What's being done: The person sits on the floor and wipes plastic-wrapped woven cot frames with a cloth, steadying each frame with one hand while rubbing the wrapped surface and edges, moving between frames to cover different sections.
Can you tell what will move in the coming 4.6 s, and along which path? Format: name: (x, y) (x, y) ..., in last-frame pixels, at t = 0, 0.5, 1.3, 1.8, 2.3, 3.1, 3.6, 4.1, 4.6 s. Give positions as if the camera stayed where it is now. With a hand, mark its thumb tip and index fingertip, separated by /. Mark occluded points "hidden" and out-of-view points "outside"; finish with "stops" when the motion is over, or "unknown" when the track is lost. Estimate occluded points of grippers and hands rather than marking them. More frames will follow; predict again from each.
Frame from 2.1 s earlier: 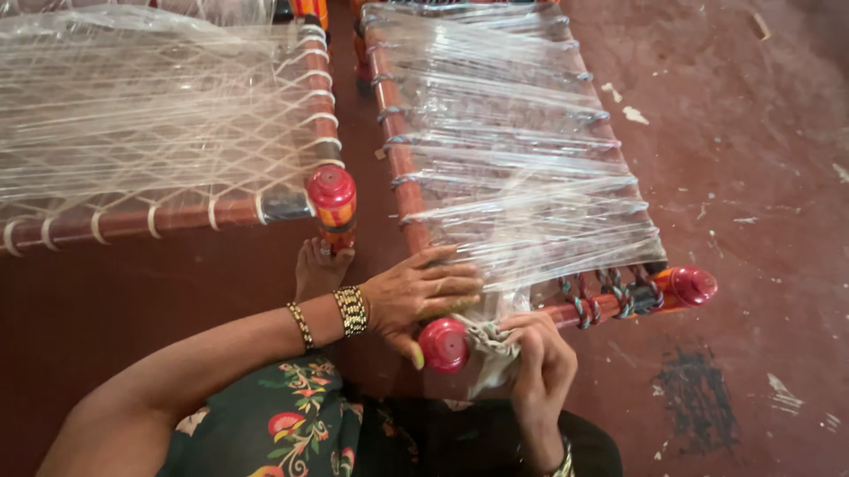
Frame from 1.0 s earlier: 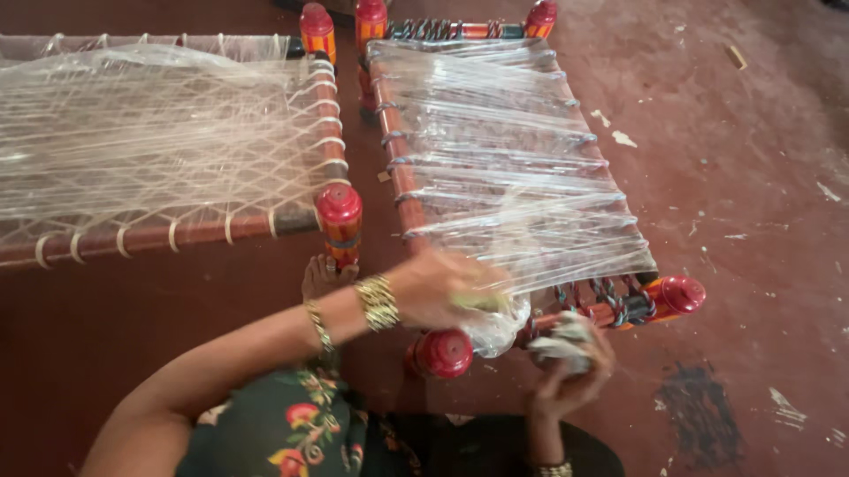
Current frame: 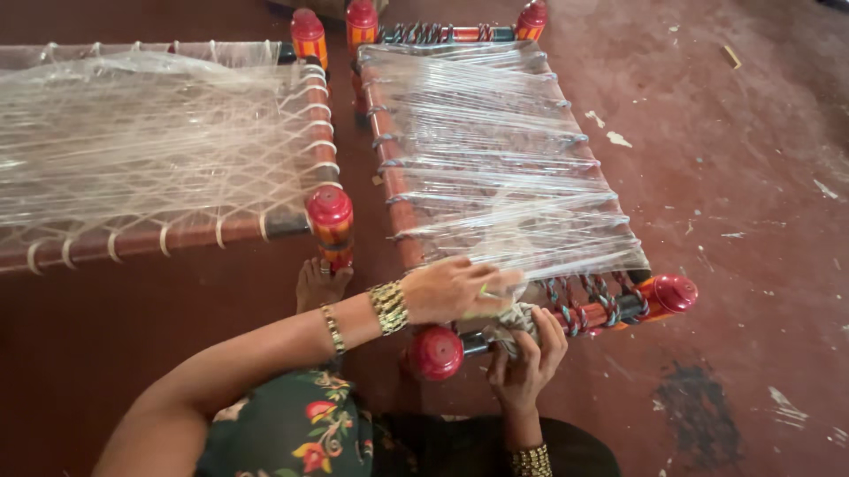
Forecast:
grey wiping cloth: (512, 327) (509, 326) (510, 323) (507, 325) (506, 326) (509, 365) (421, 356) (471, 324) (483, 353)
left hand: (482, 297)/(508, 291) (463, 298)/(485, 277) (486, 298)/(496, 275) (467, 299)/(479, 271) (444, 294)/(458, 261) (446, 285)/(465, 252) stops
right hand: (500, 335)/(517, 328) (496, 334)/(515, 328) (497, 337)/(513, 330) (493, 335)/(511, 329) (496, 334)/(511, 329) (506, 363)/(513, 342) (400, 375)/(403, 363) (456, 332)/(457, 319) (500, 355)/(506, 327)

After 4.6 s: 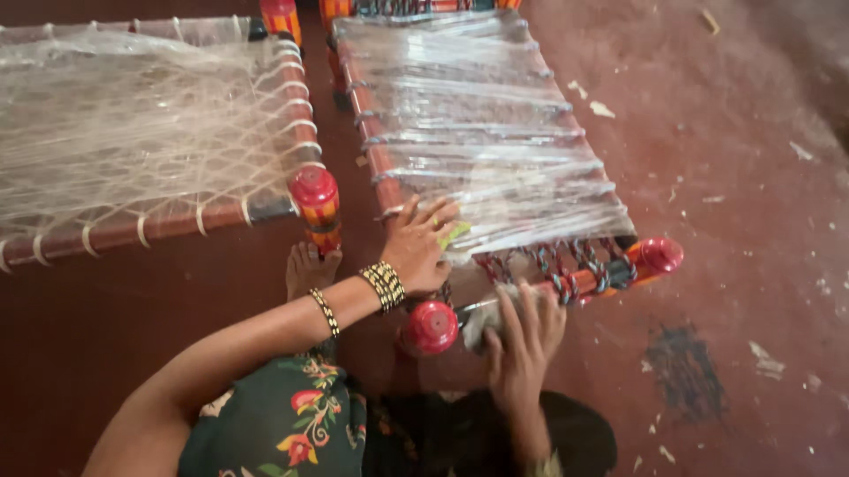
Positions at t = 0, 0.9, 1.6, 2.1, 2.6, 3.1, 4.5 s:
grey wiping cloth: (483, 325) (588, 286) (449, 354) (447, 351) hidden hidden (435, 326)
right hand: (500, 325)/(505, 298) (570, 284)/(608, 286) (414, 363)/(433, 341) (397, 363)/(412, 339) (415, 322)/(415, 312) (407, 317)/(407, 306) (438, 356)/(442, 325)

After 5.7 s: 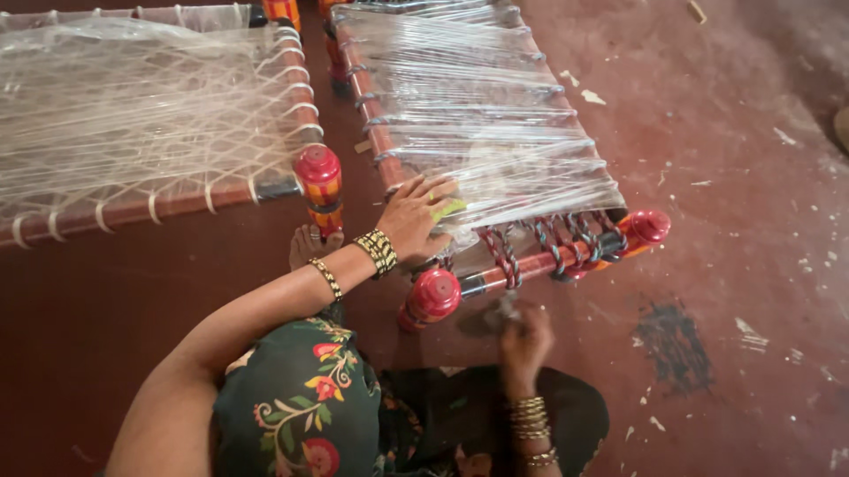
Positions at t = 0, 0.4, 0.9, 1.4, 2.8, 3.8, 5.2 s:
grey wiping cloth: (501, 314) (548, 221) (518, 226) (645, 204) (637, 207) (424, 75) (495, 94)
small plastic-wrapped cot with dark ropes: (470, 125) (470, 125) (470, 125) (470, 125) (471, 115) (466, 135) (466, 149)
left hand: (448, 239)/(460, 205) (451, 238)/(463, 202) (450, 239)/(462, 202) (449, 240)/(461, 204) (409, 332)/(450, 283) (451, 275)/(456, 270) (454, 279)/(458, 275)
right hand: (509, 311)/(513, 304) (514, 237)/(536, 224) (512, 244)/(514, 243) (628, 211)/(649, 198) (632, 205)/(647, 218) (416, 92)/(415, 61) (488, 103)/(497, 62)

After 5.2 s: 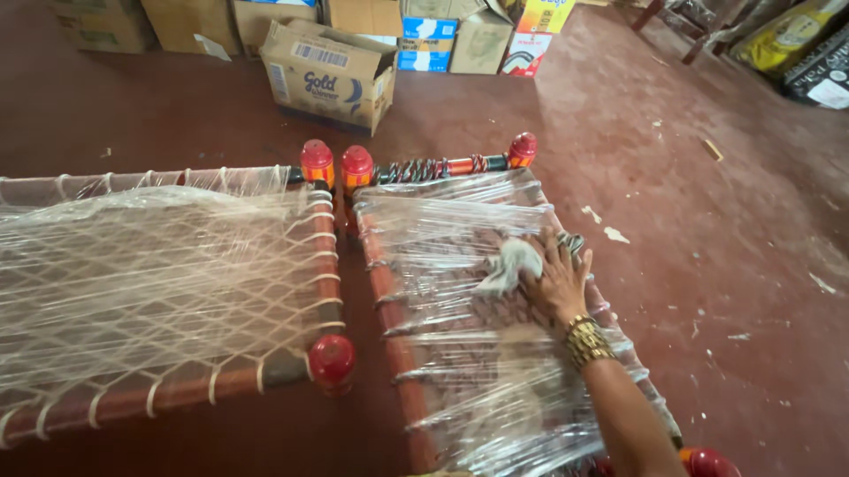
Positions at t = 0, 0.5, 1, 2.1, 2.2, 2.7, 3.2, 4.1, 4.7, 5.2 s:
grey wiping cloth: (523, 262) (480, 278) (487, 359) (484, 421) (527, 405) (559, 398) (555, 427) (651, 456) outside (730, 468)
left hand: (471, 475)/(475, 469) outside outside outside outside outside outside stops
right hand: (515, 269)/(526, 233) (484, 299)/(474, 266) (475, 397)/(467, 369) outside/(489, 452) (537, 455)/(534, 439) (566, 455)/(551, 419) outside/(569, 476) outside outside (713, 455)/(710, 444)

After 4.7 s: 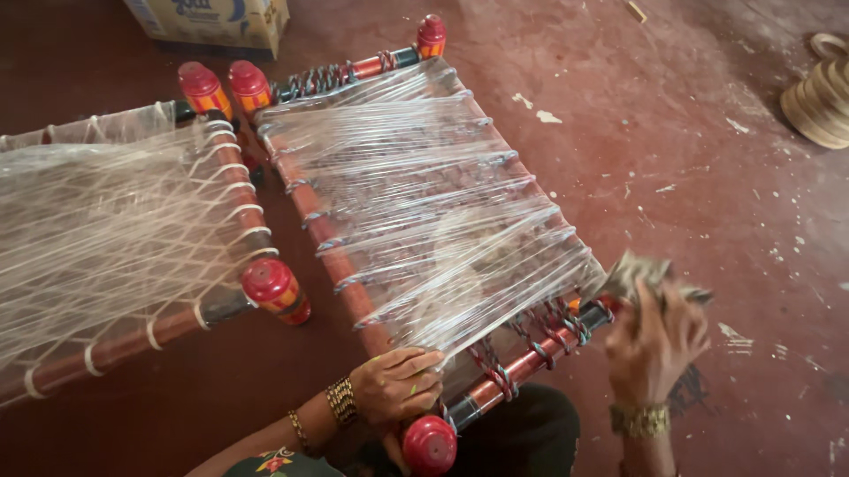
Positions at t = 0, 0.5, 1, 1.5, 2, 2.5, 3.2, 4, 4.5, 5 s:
grey wiping cloth: (646, 282) (643, 276) (498, 337) (412, 392) (408, 391) (326, 236) (444, 148) (481, 141) (392, 162) (330, 145)
small plastic-wrapped cot with dark ropes: (418, 208) (418, 209) (419, 210) (426, 212) (427, 212) (425, 202) (436, 207) (426, 206) stops
left hand: (407, 475)/(436, 387) (407, 476)/(439, 388) (410, 458)/(437, 389) (427, 391)/(444, 367) (427, 408)/(449, 377) (429, 408)/(437, 392) (424, 366)/(443, 356) (420, 352)/(440, 330) (407, 212)/(356, 161) (401, 206)/(347, 161)
right hand: (622, 310)/(629, 289) (629, 270)/(627, 263) (515, 369)/(503, 339) (379, 449)/(369, 432) (422, 377)/(417, 372) (327, 313)/(303, 280) (460, 156)/(467, 145) (474, 164)/(487, 127) (390, 192)/(388, 155) (341, 189)/(325, 149)

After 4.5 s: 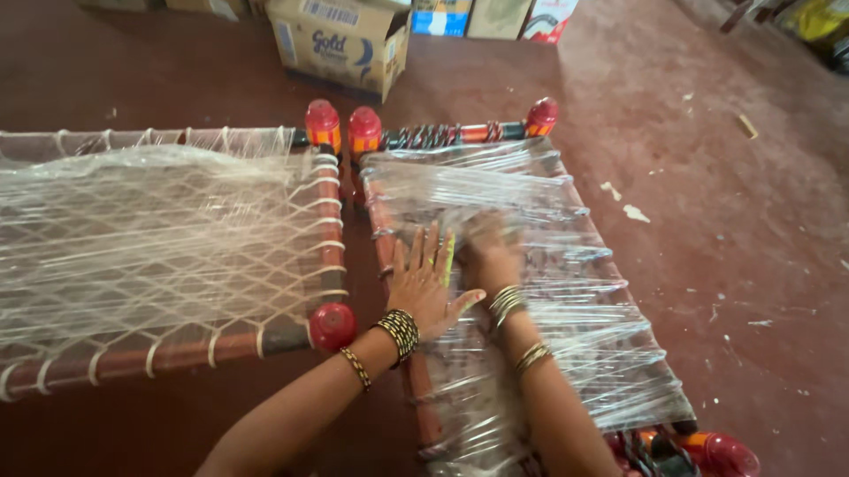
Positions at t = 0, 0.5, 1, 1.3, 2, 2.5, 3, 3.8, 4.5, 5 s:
grey wiping cloth: (472, 231) (419, 202) (441, 193) (455, 272) (503, 268) (483, 431) (484, 451) (633, 312) (506, 323) (591, 287)
left hand: (482, 293)/(444, 229) (478, 286)/(435, 226) (471, 275)/(428, 221) (466, 272)/(424, 225) (504, 333)/(476, 291) (470, 356)/(465, 311) (483, 375)/(473, 322) (474, 380)/(470, 327) (488, 383)/(474, 324) (490, 382)/(474, 323)
right hand: (463, 259)/(470, 223) (417, 246)/(414, 205) (433, 215)/(429, 183) (458, 305)/(447, 272) (484, 294)/(490, 252) outside/(473, 416) outside/(465, 432) (584, 336)/(593, 296) (471, 359)/(477, 308) (546, 304)/(561, 268)

